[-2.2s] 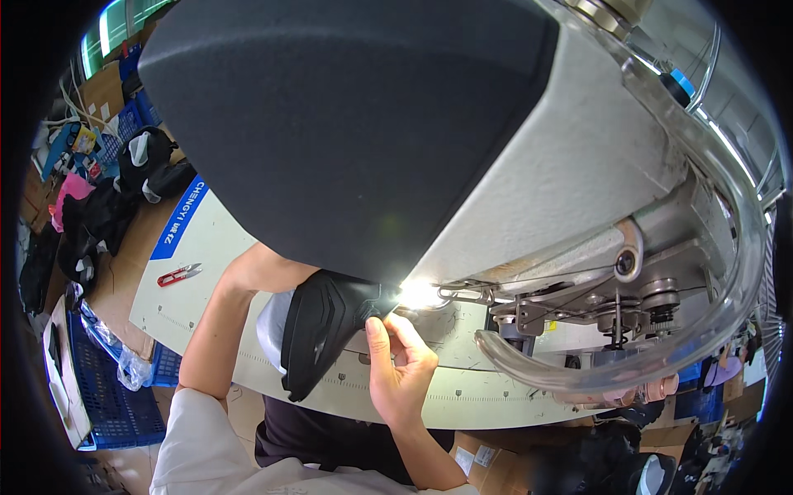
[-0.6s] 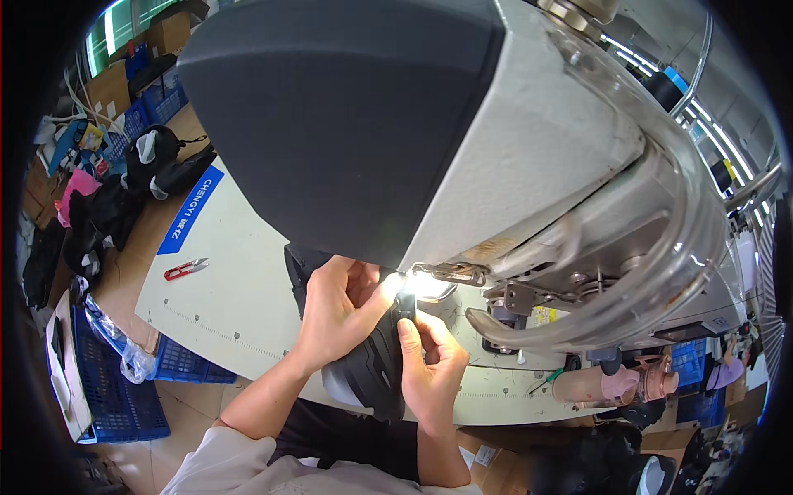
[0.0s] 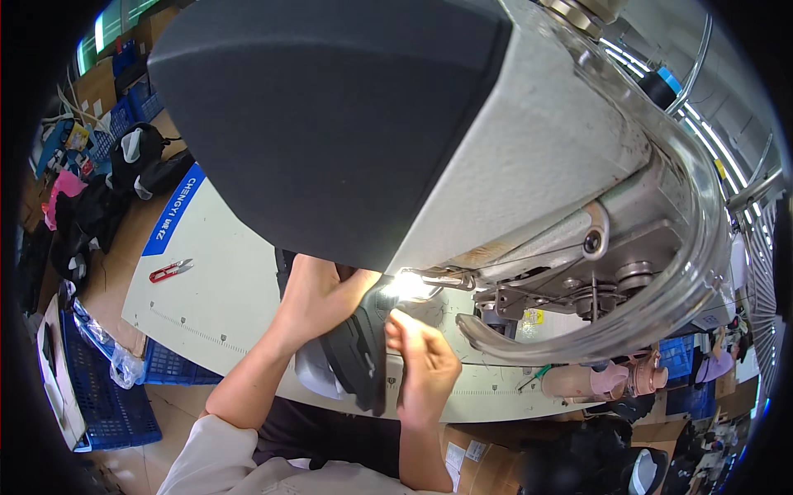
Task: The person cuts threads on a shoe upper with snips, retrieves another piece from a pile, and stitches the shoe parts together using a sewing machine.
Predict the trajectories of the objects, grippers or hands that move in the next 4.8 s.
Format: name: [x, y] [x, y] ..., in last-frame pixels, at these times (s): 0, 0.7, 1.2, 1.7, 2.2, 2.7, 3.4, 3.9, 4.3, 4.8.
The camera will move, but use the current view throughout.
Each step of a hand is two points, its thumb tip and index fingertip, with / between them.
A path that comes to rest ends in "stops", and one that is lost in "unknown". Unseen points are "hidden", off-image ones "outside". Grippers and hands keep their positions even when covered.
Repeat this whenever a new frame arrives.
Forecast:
black shoe upper: [346, 344] [364, 363] [369, 359] [364, 351] [360, 346] [358, 341] [365, 336] [248, 290] [283, 326] [310, 361]
left hand: [375, 261]/[377, 254] [392, 312]/[366, 304] [374, 294]/[368, 267] [372, 276]/[379, 258] [368, 268]/[379, 256] [366, 249]/[381, 246] [361, 303]/[375, 286] [180, 270]/[204, 242] [243, 330]/[256, 302] [267, 275]/[262, 277]
right hand: [407, 332]/[400, 323] [385, 364]/[377, 365] [389, 353]/[387, 365] [396, 337]/[394, 356] [399, 328]/[393, 350] [394, 319]/[382, 341] [404, 320]/[379, 328] [294, 366]/[326, 303] [314, 361]/[340, 364] [326, 387]/[338, 384]

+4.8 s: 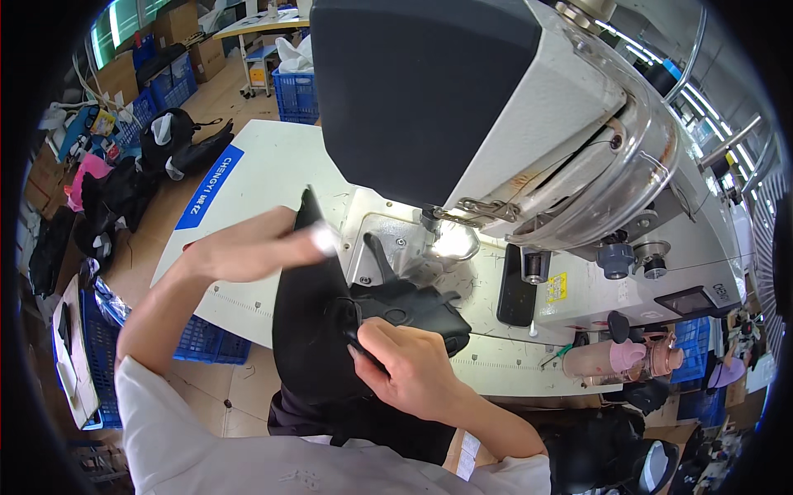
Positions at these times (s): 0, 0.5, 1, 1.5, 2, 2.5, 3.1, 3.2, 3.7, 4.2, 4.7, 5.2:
black shoe upper: [347, 319] [392, 290] [369, 280] [384, 304] [378, 300] [380, 300] [377, 298] [375, 297] [372, 289] [373, 289] [403, 309] [395, 308]
left hand: [314, 231]/[300, 243] [388, 220]/[394, 210] [346, 186]/[356, 173] [406, 266]/[395, 256] [427, 253]/[414, 243] [422, 246]/[400, 258] [431, 245]/[415, 255] [430, 245]/[415, 253] [422, 234]/[414, 244] [411, 223]/[412, 228] [408, 270]/[390, 260] [420, 264]/[387, 250]
right hand: [360, 346]/[373, 342] [439, 296]/[437, 291] [413, 282]/[420, 295] [404, 288]/[411, 297] [412, 288]/[419, 284] [424, 279]/[420, 272] [422, 281]/[419, 271] [419, 283]/[418, 272] [417, 277]/[418, 264] [423, 271]/[422, 268] [426, 312]/[446, 314] [417, 310]/[439, 314]

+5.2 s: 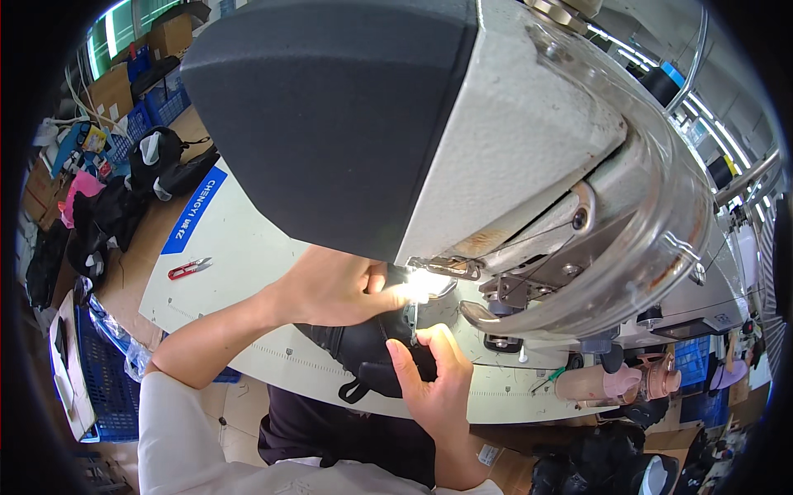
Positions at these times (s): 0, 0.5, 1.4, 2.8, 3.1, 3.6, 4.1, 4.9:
black shoe upper: [369, 343] [370, 338] [368, 326] [406, 335] [395, 334] [387, 333] [377, 321] [371, 315]
left hand: [395, 297]/[360, 284] [398, 285]/[372, 280] [392, 272]/[390, 258] [398, 328]/[394, 322] [389, 317]/[380, 306] [382, 303]/[377, 290] [374, 291]/[375, 275] [361, 334]/[402, 307]
right hand: [393, 345]/[417, 347] [401, 341]/[420, 344] [408, 329]/[426, 305] [452, 312]/[465, 287] [440, 314]/[441, 303] [434, 306]/[442, 290] [417, 309]/[427, 292] [470, 248]/[462, 247]

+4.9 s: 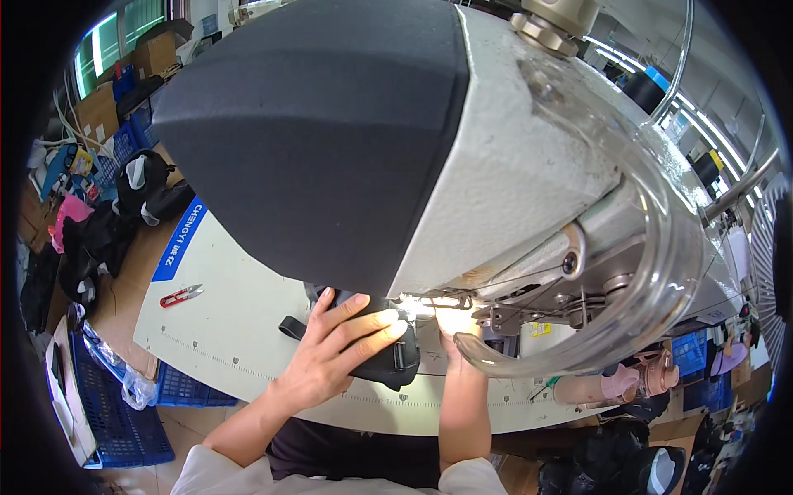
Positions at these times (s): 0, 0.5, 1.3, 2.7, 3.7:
left hand: [356, 356]/[396, 328] [357, 330]/[381, 307] [361, 335]/[383, 315] [365, 340]/[394, 320] [353, 329]/[383, 316]
right hand: [460, 264]/[452, 263] [430, 270]/[424, 269] [428, 282]/[423, 281] [432, 310]/[430, 310] [428, 309]/[434, 311]

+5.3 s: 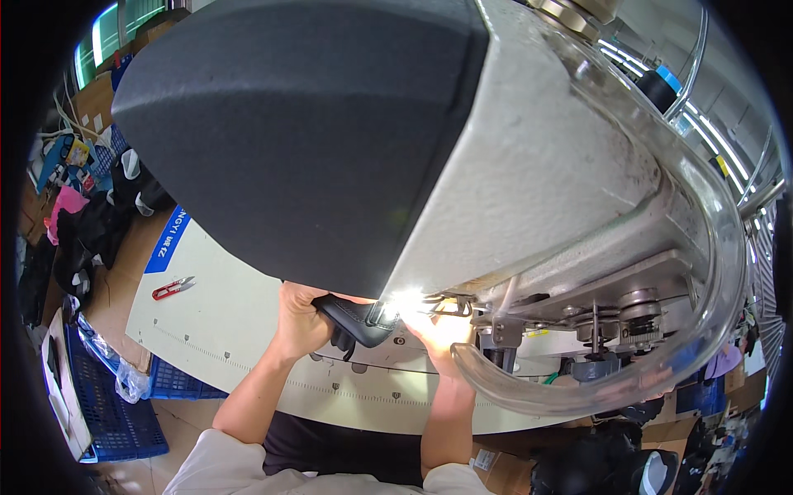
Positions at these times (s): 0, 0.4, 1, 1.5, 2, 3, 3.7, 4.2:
left hand: [344, 306]/[367, 296] [341, 295]/[357, 285] [339, 299]/[352, 276] [330, 295]/[350, 275] [329, 294]/[350, 278] [356, 307]/[365, 294] [345, 300]/[368, 293] [347, 290]/[362, 279]
right hand: [408, 318]/[414, 317] [407, 331]/[410, 326] [409, 311]/[412, 312] [401, 312]/[406, 303] [397, 309]/[412, 290] [379, 338]/[399, 301] [381, 335]/[392, 311] [389, 319]/[400, 300]

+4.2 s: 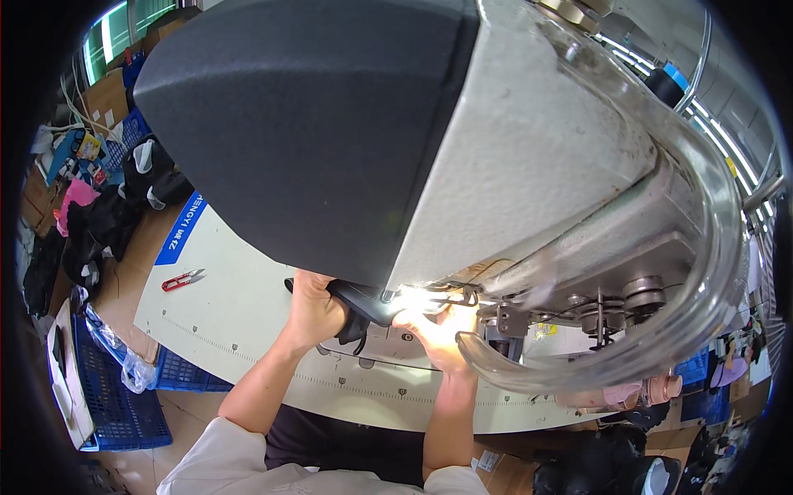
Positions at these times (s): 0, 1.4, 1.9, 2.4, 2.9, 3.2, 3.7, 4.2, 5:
black shoe upper: [359, 307] [240, 289] [366, 393] [365, 361] [364, 362] [361, 362] [356, 353] [362, 349] [411, 386]
red thread snips: [182, 280] [182, 280] [182, 280] [182, 280] [182, 280] [182, 280] [182, 280] [182, 280] [188, 297]
left hand: [358, 285]/[373, 274] [149, 245]/[139, 176] [377, 297]/[385, 289] [368, 275]/[375, 268] [345, 294]/[346, 290] [362, 281]/[363, 282] [374, 260]/[382, 258] [387, 242]/[398, 233] [192, 299]/[193, 289]
right hand: [398, 315]/[410, 297] [256, 367]/[261, 349] [405, 356]/[404, 357] [406, 337]/[409, 326] [409, 340]/[416, 323] [405, 341]/[409, 329] [404, 333]/[409, 324] [415, 322]/[418, 320] [366, 439]/[369, 417]

